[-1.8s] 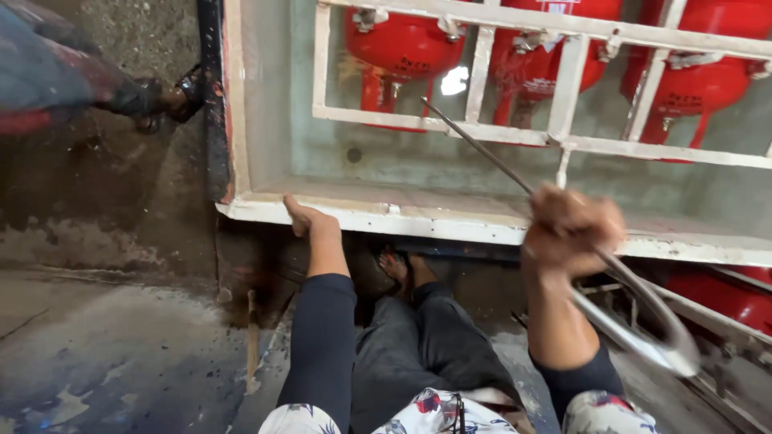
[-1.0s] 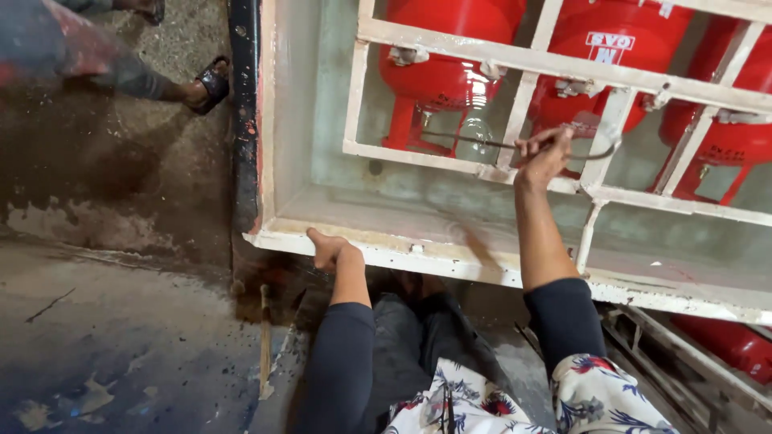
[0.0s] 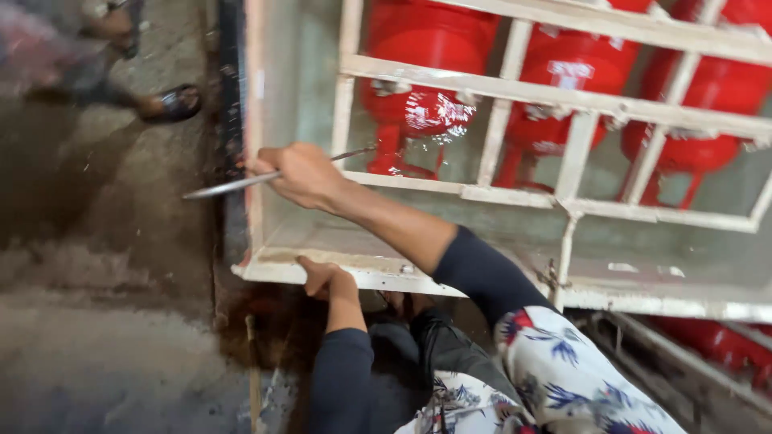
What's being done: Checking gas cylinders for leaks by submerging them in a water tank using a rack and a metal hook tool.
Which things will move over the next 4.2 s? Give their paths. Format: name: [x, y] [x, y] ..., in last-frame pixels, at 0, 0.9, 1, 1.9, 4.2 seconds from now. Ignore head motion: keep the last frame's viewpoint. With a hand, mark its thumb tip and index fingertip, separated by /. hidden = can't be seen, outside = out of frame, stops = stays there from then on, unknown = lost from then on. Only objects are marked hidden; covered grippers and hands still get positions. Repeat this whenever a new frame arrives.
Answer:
metal hook tool: [277, 176] [329, 189] [376, 191] [332, 200] outside
red gas cylinder: [428, 54] [418, 44] [412, 46] [414, 49] [423, 122]
left hand: [299, 254]/[323, 270] [295, 259]/[321, 275] [295, 259]/[323, 273] [292, 258]/[324, 269] [291, 260]/[302, 271]
right hand: [247, 164]/[267, 174] [316, 167]/[333, 175] [375, 162]/[377, 181] [312, 189]/[331, 195] outside

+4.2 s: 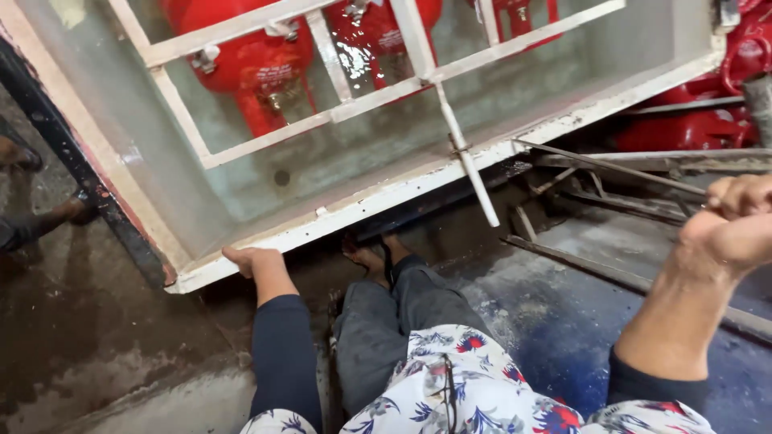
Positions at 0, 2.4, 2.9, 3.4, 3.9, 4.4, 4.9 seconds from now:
metal hook tool: [663, 182] hidden hidden [625, 162] [628, 161] [630, 161] [646, 163]
left hand: [224, 244]/[250, 256] [319, 295]/[316, 299] [323, 290]/[319, 293] stops

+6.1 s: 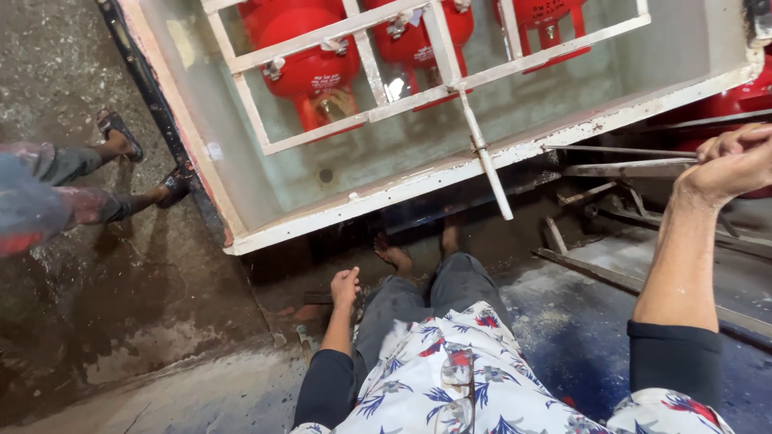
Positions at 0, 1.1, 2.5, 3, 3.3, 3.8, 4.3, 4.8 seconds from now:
metal hook tool: [669, 153] [635, 133] hidden hidden hidden [568, 177] [573, 128] [573, 128]
white metal rack: [428, 18] [470, 15] outside hidden hidden hidden hidden hidden
red gas cylinder: [419, 30] [419, 30] [419, 30] [419, 30] [419, 30] [419, 30] outside [409, 1]
red gas cylinder: [539, 14] [539, 14] [539, 14] [539, 14] [539, 14] [539, 14] [539, 14] outside
left hand: [358, 266]/[355, 271] [511, 187]/[505, 194] [439, 274]/[421, 269] [422, 313]/[411, 315] [424, 307]/[410, 307] [419, 276]/[408, 279] [477, 94]/[448, 88] [463, 26]/[417, 10]
right hand: outside/[743, 147] [661, 112]/[643, 120] unknown

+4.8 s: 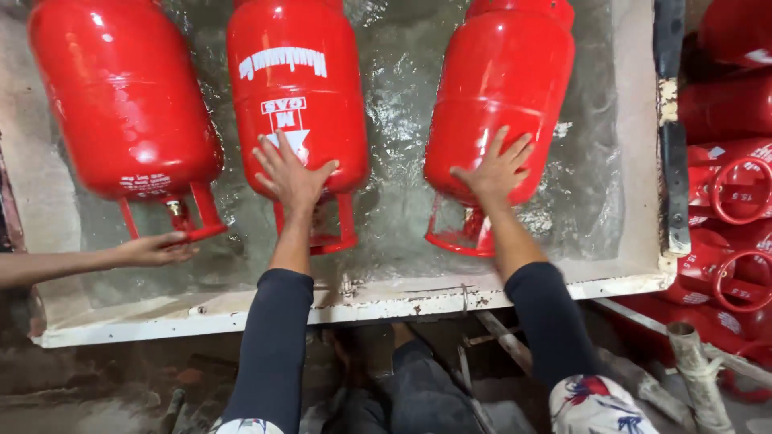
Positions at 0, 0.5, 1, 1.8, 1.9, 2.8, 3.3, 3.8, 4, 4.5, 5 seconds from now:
red gas cylinder: [298, 96] [294, 77] [243, 100] [129, 122] [129, 122] [129, 122] [129, 122] [129, 122] [129, 122] hidden hidden
red gas cylinder: [501, 102] [494, 106] [428, 103] [322, 81] [316, 84] [89, 119] stops
red gas cylinder: hidden [501, 23] [501, 23] [501, 23] [501, 23] [501, 23] [501, 23] [469, 62] [446, 59] [355, 75] [294, 86]
left hand: [338, 166]/[277, 132] [316, 172]/[264, 143] [265, 180]/[194, 159] [278, 262]/[262, 266] [281, 262]/[264, 267] [305, 268]/[290, 271] [305, 268]/[292, 274] [304, 271]/[289, 276] [305, 269]/[288, 272] outside unknown
right hand: [452, 174]/[509, 124] [509, 165]/[563, 133] [419, 181]/[459, 129] [302, 212]/[306, 157] [294, 214]/[296, 162] [561, 193]/[574, 196] [623, 157]/[636, 171] [537, 166]/[517, 164] [471, 180]/[465, 180] [405, 189]/[390, 187] [384, 190]/[371, 190]

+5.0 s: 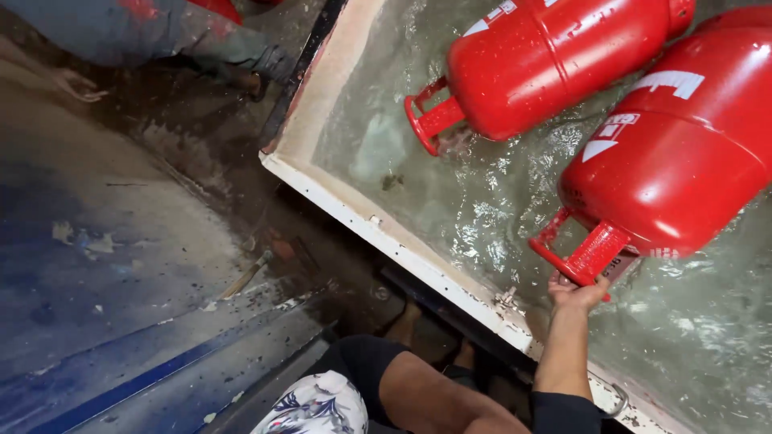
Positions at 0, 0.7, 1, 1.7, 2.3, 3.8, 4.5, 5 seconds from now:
red gas cylinder: [682, 139] [666, 142] [666, 142] [626, 132] [615, 114] [530, 85] stops
red gas cylinder: outside outside outside outside outside [709, 167] [681, 155] [671, 142]
right hand: [599, 269]/[584, 259] [562, 265]/[547, 263] [639, 346]/[628, 341] [745, 394]/outside [708, 326]/outside [630, 303]/[606, 299] [607, 294]/[586, 291] [609, 282]/[586, 278]

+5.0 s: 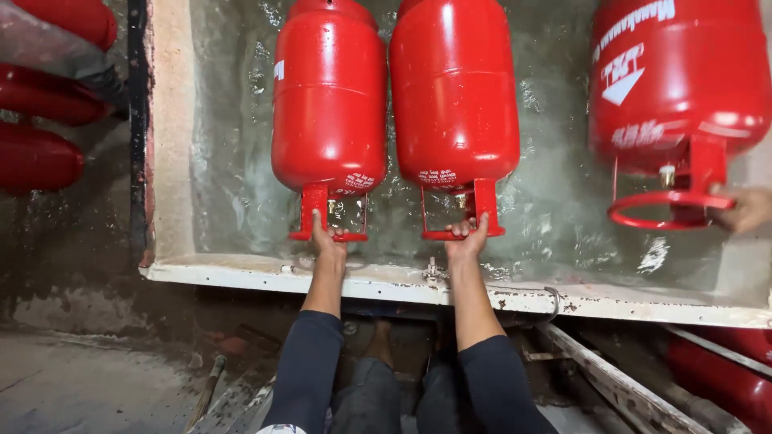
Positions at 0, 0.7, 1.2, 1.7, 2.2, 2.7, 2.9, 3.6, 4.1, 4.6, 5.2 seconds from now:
white metal rack: hidden hidden [459, 78] [442, 84] [476, 87] [505, 77] [500, 75] [478, 69] stops
red gas cylinder: [329, 96] [318, 84] [321, 100] [332, 71] stops
red gas cylinder: [455, 87] [450, 89] [476, 62] [476, 62] [476, 62] [476, 62] [476, 62] [476, 62] [471, 77] [469, 81] [468, 87]
left hand: [312, 210]/[324, 217] [311, 197]/[320, 204] [320, 188]/[330, 199] [337, 212]/[337, 216] [489, 293]/[485, 268] [500, 302]/[500, 297] [505, 302]/[509, 295] [427, 278]/[410, 271] [426, 280]/[408, 277] stops
right hand: [490, 214]/[473, 223] [474, 204]/[456, 216] [477, 249]/[465, 239] [416, 380]/[429, 340] [420, 362]/[434, 335] [436, 359]/[444, 335] [438, 356]/[447, 330] [492, 277]/[491, 275] [442, 233]/[442, 228] [428, 231]/[429, 225] [458, 257]/[458, 249]

